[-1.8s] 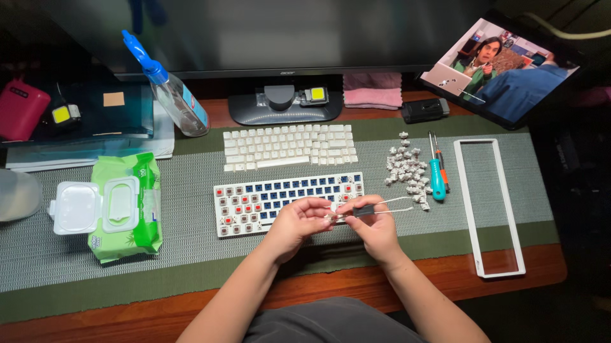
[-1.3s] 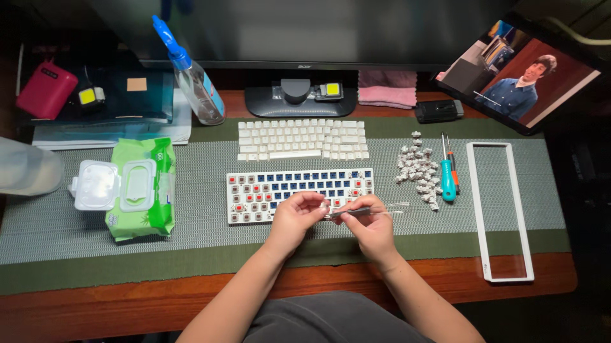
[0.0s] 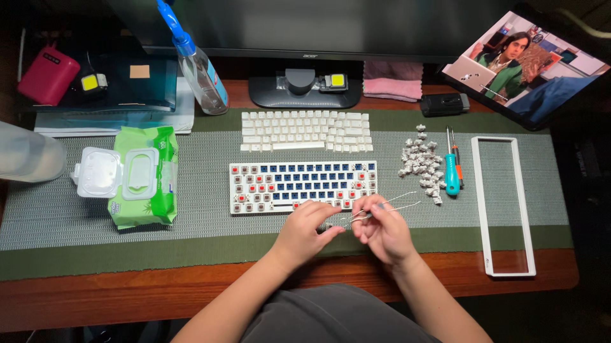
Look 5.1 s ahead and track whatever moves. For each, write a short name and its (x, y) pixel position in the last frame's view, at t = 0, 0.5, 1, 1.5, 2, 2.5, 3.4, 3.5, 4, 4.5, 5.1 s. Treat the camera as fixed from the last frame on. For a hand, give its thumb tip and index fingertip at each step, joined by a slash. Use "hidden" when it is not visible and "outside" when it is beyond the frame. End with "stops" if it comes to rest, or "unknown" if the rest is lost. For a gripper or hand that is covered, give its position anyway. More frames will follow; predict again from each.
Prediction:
wire keycap and switch puller: (373, 210) (368, 212) (364, 209) (361, 205) (359, 206) (363, 206) stops
left hand: (340, 232)/(337, 212) (328, 216)/(319, 183) (327, 212)/(318, 183) stops
right hand: (374, 206)/(367, 208) (356, 214)/(361, 205) (352, 211)/(356, 201) (350, 209)/(353, 199) (350, 208)/(353, 200) (351, 207)/(354, 201) (352, 204)/(356, 199) (352, 204)/(357, 199) (352, 205)/(358, 201) (352, 205)/(361, 201) (357, 209)/(354, 200)

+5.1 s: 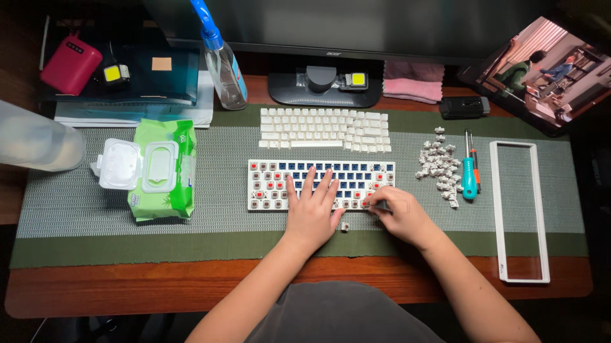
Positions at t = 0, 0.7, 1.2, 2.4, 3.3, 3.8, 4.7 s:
wire keycap and switch puller: (382, 205) (378, 213) (378, 207) (358, 210) (380, 221) (383, 241) (391, 232)
white keyboard switch with red stem: (365, 203) hidden hidden (347, 214) (344, 210) (330, 204) (379, 180)
left hand: (342, 211)/(335, 181) (342, 211)/(336, 182) (343, 212)/(336, 182) (346, 219)/(343, 209) (342, 217)/(341, 210) (330, 211)/(327, 202) (347, 210)/(345, 188)
right hand: (373, 210)/(371, 202) (371, 213)/(369, 207) (370, 209)/(373, 203) (370, 205)/(366, 202) (379, 222)/(377, 218) (377, 246)/(384, 242) (377, 187)/(378, 182)

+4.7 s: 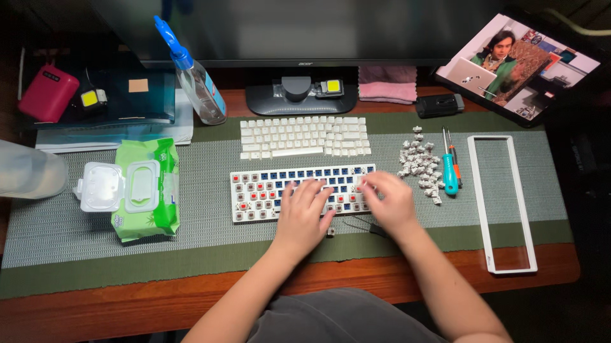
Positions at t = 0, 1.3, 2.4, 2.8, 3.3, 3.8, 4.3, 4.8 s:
white keyboard switch with brown stem: (330, 232) (330, 232) (330, 232) (326, 239) (330, 236) (347, 218) (347, 215) (347, 211)
left hand: (333, 213)/(329, 190) (332, 210)/(323, 186) (325, 209)/(320, 187) (314, 221)/(317, 210) (326, 244)/(325, 232) (326, 234)/(317, 203) (315, 221)/(304, 191) (314, 220)/(305, 191)
right hand: (361, 188)/(362, 182) (361, 173)/(363, 170) (351, 205)/(349, 200) (331, 240)/(327, 231) (338, 230)/(336, 228) (350, 222)/(349, 215) (349, 214)/(348, 205) (347, 212)/(347, 206)

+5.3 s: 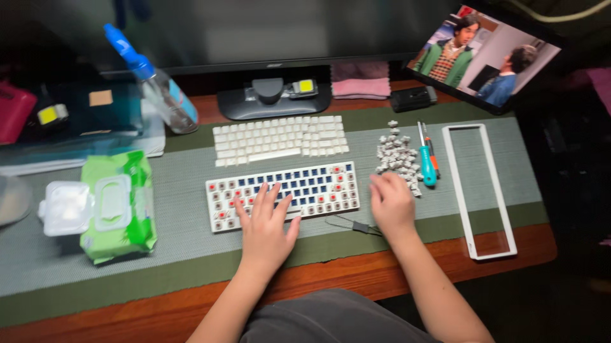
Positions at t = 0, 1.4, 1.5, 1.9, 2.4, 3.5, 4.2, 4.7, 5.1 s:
white keyboard switch: hidden (341, 192) (347, 179) (349, 168) hidden (346, 168) stops
white keyboard switch: hidden hidden hidden hidden hidden hidden (357, 180) (320, 215) (318, 214)
left hand: (297, 219)/(288, 198) (325, 217)/(318, 190) (319, 215)/(309, 182) (314, 216)/(294, 178) (315, 215)/(295, 178) (310, 209)/(297, 180) (318, 214)/(314, 191) (319, 222)/(317, 212) (320, 222)/(319, 213)
right hand: (369, 188)/(369, 177) (346, 195)/(341, 190) (350, 185)/(349, 178) (351, 172)/(349, 167) (358, 173)/(354, 170) (384, 174)/(388, 164) (363, 179)/(361, 174) (331, 215)/(325, 210) (327, 221)/(324, 213)

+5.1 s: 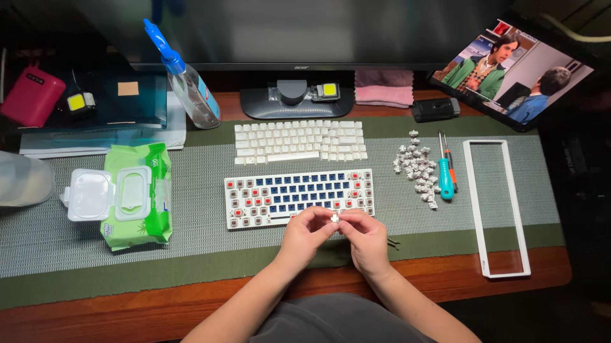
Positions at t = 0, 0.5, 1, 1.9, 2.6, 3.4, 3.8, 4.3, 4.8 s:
white keyboard switch: (335, 217) (350, 184) hidden hidden (356, 184) stops
white keyboard switch: hidden hidden hidden hidden hidden (345, 219) (329, 217) (334, 205) hidden
left hand: (336, 225)/(335, 217) (312, 214)/(307, 197) (314, 218)/(306, 197) (313, 218)/(306, 196) (321, 211)/(318, 193) (343, 227)/(345, 214) (332, 226)/(329, 214) (303, 218)/(291, 190) (297, 219)/(279, 189)
right hand: (342, 225)/(340, 217) (353, 189)/(354, 185) (349, 187)/(350, 185) (350, 186)/(349, 185) (395, 175)/(396, 168) (354, 218)/(347, 204) (339, 220)/(337, 213) (335, 207)/(336, 204) (331, 206)/(333, 204)

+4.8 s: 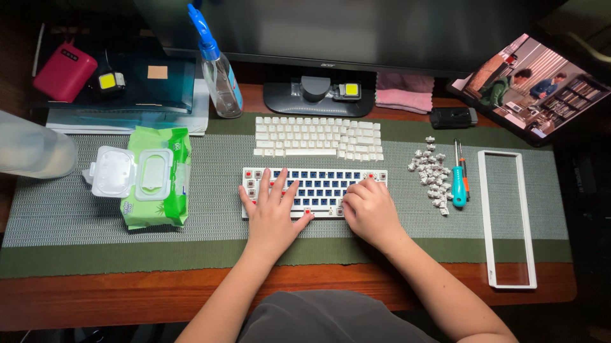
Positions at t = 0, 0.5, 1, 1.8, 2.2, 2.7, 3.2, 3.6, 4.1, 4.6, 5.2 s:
white keyboard switch: hidden hidden hidden hidden (371, 219) (334, 224) (349, 206) hidden hidden hidden hidden
left hand: (310, 214)/(294, 184) (310, 215)/(294, 184) (314, 216)/(298, 183) (368, 220)/(372, 194) (367, 232)/(375, 210) (334, 231)/(331, 220) (312, 219)/(302, 198) stops
right hand: (345, 204)/(347, 202) (344, 205)/(344, 202) (352, 208)/(352, 201) (432, 204)/(431, 201) (380, 219)/(378, 211) (340, 226)/(335, 220) (353, 206)/(354, 202) (336, 206)/(337, 204) stops

